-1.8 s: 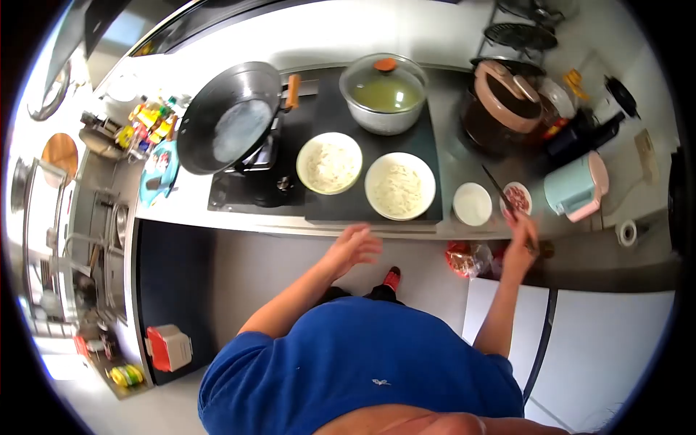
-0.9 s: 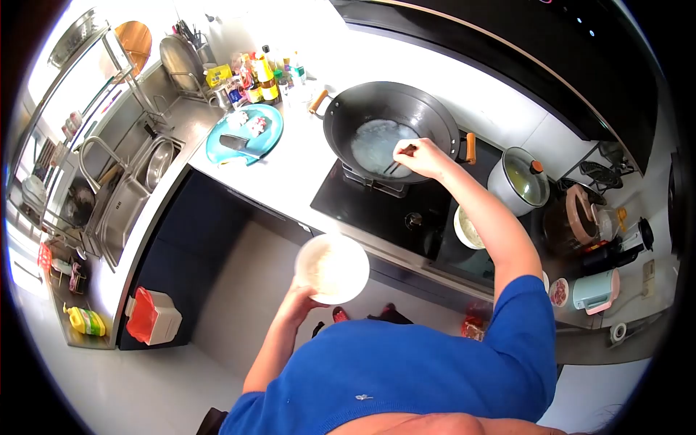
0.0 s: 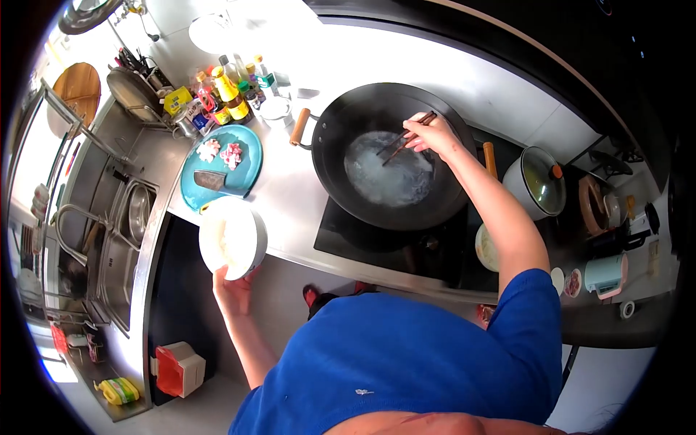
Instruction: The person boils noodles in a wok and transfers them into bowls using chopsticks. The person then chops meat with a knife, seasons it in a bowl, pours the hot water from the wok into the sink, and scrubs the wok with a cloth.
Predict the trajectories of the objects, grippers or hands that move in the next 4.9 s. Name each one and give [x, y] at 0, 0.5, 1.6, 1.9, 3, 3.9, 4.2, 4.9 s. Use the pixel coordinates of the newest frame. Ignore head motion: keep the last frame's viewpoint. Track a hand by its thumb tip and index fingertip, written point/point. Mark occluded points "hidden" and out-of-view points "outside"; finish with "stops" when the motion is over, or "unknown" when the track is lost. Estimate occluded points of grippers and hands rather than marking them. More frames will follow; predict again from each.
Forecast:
pair of dark chopsticks: [407, 137] [390, 158] [395, 143] [393, 130] [517, 99] [448, 149] [391, 143] [476, 77]
large white bowl: [232, 238] [226, 198] [225, 187] [233, 168] [384, 142] [338, 112] [303, 111] [346, 127]
translucent white noodles: [388, 167] [389, 163] [359, 145] [357, 124] [450, 63] [346, 120] [313, 119] [354, 129]
left hand: [223, 267]/[229, 249] [207, 219]/[218, 207] [203, 202]/[217, 189] [208, 183]/[225, 168] [372, 131]/[360, 131] [310, 115]/[320, 111] [273, 116]/[285, 108] [321, 123]/[325, 123]
right hand: [406, 122]/[407, 126] [391, 156]/[391, 158] [416, 138]/[411, 141] [422, 133]/[414, 135] [550, 119]/[538, 119] [437, 140]/[437, 143] [415, 136]/[411, 139] [513, 93]/[503, 92]

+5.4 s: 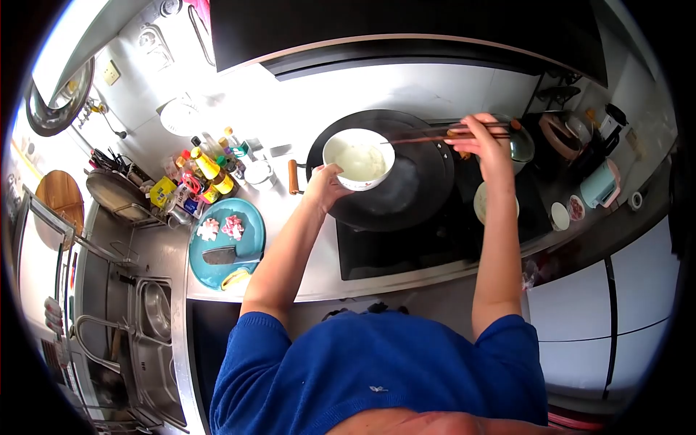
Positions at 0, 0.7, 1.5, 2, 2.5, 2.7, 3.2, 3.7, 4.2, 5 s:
pair of dark chopsticks: [446, 135] [417, 123] [378, 142] [413, 77] [439, 140] [386, 168] [388, 115] [384, 153] [378, 165] [414, 181]
large white bowl: [358, 159] [341, 162] [269, 187] [340, 171] [319, 164] [286, 175] [278, 208] [312, 207] [288, 220] [337, 209]
translucent white noodles: [359, 163] [342, 166] [270, 194] [343, 173] [318, 173] [285, 185] [279, 214] [315, 213] [290, 225] [336, 215]
left hand: [341, 168]/[344, 166] [322, 173]/[327, 169] [250, 207]/[256, 196] [323, 175]/[324, 176] [294, 179]/[302, 169] [265, 193]/[272, 180] [256, 223]/[264, 211] [287, 218]/[296, 210] [264, 233]/[270, 220] [310, 218]/[315, 204]
right hand: [470, 117]/[464, 122] [423, 107]/[418, 115] [408, 123]/[404, 129] [455, 74]/[445, 77] [432, 131]/[435, 133] [390, 154]/[391, 158] [414, 98]/[407, 104] [404, 122]/[398, 130] [384, 148]/[387, 153] [432, 158]/[428, 167]

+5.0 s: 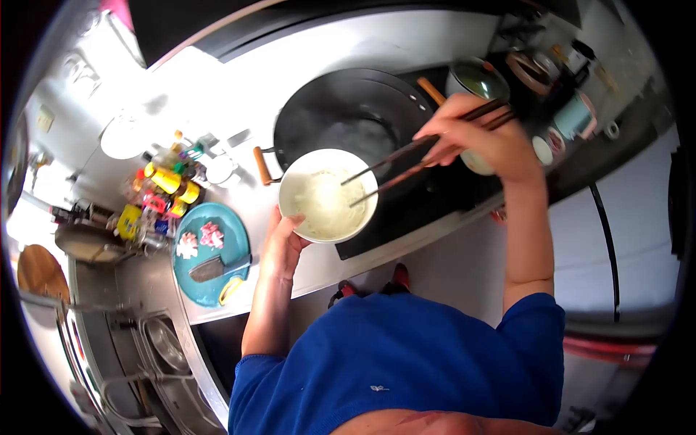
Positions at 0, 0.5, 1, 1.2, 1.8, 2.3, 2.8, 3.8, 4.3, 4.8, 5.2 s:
black wok with wooden handles: [353, 133] [353, 133] [353, 133] [353, 133] [353, 133] [353, 133] [353, 133] [354, 137] [330, 175] [240, 348] [205, 388]
pair of dark chopsticks: [426, 152] [596, 198] [549, 138] [532, 136] [529, 147] [529, 147] [529, 147] hidden hidden hidden hidden
large white bowl: [328, 196] [516, 220] [523, 141] [521, 141] [519, 143] [519, 143] [519, 143] hidden hidden hidden hidden
translucent white noodles: [328, 202] [513, 225] [521, 143] [519, 143] [517, 145] [517, 145] [517, 145] hidden hidden hidden hidden
left hand: [298, 213]/[297, 193] [496, 220]/[494, 215] [518, 156]/[501, 149] [516, 152]/[501, 148] [390, 264]/[390, 264] [319, 316]/[322, 313] [290, 313]/[294, 311] [264, 157]/[268, 167] [237, 223]/[245, 224] [216, 400]/[227, 396] [227, 434]/[229, 430]
right hand: [444, 122]/[438, 132] [590, 195]/[590, 194] [548, 146]/[548, 140] [528, 156]/[532, 142] [501, 214]/[500, 206] [426, 188]/[425, 178] [458, 156]/[461, 159] [427, 86]/[427, 93] [403, 89]/[408, 97] [223, 247]/[232, 243] [148, 329]/[152, 323]

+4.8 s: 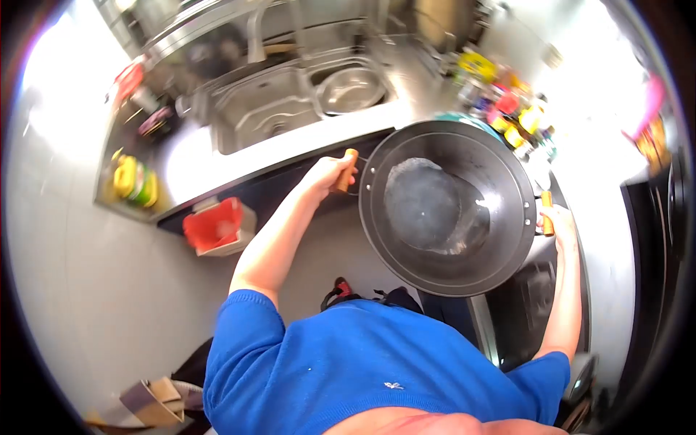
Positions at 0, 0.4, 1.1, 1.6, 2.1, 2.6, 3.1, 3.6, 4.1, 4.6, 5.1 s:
black wok with wooden handles: [447, 208] [353, 141] [319, 81] [318, 73] [275, 103] [245, 108] [230, 95] [217, 104] [204, 123] [223, 107] [226, 105]
pink dishcloth: [155, 120] [155, 120] [155, 120] [155, 120] [155, 120] [155, 120] [155, 120] [155, 120] [146, 122] [200, 101] [259, 120]
left hand: [352, 157]/[355, 171] [264, 149]/[269, 152] [278, 143]/[286, 145] [289, 141]/[296, 142] [210, 133]/[218, 140] [194, 125]/[191, 126] [207, 112]/[205, 118] [197, 131]/[201, 136] [190, 143]/[190, 142] [196, 140]/[197, 142] [195, 135]/[194, 137]
right hand: [544, 208]/[542, 213] [433, 90]/[438, 96] [342, 9]/[350, 10] [337, 1]/outside [326, 56]/[335, 62] [290, 75]/[298, 78] [315, 61]/[318, 62] [176, 83]/[173, 82] [144, 119]/[145, 121] [206, 75]/[202, 77] [254, 112]/[255, 113]

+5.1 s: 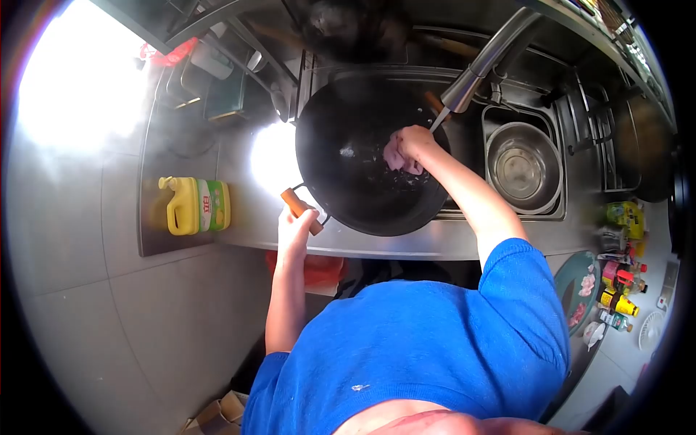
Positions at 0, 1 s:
pink dishcloth: [401, 154] [328, 121]
right hand: [402, 147]/[401, 145] [337, 121]/[330, 114]

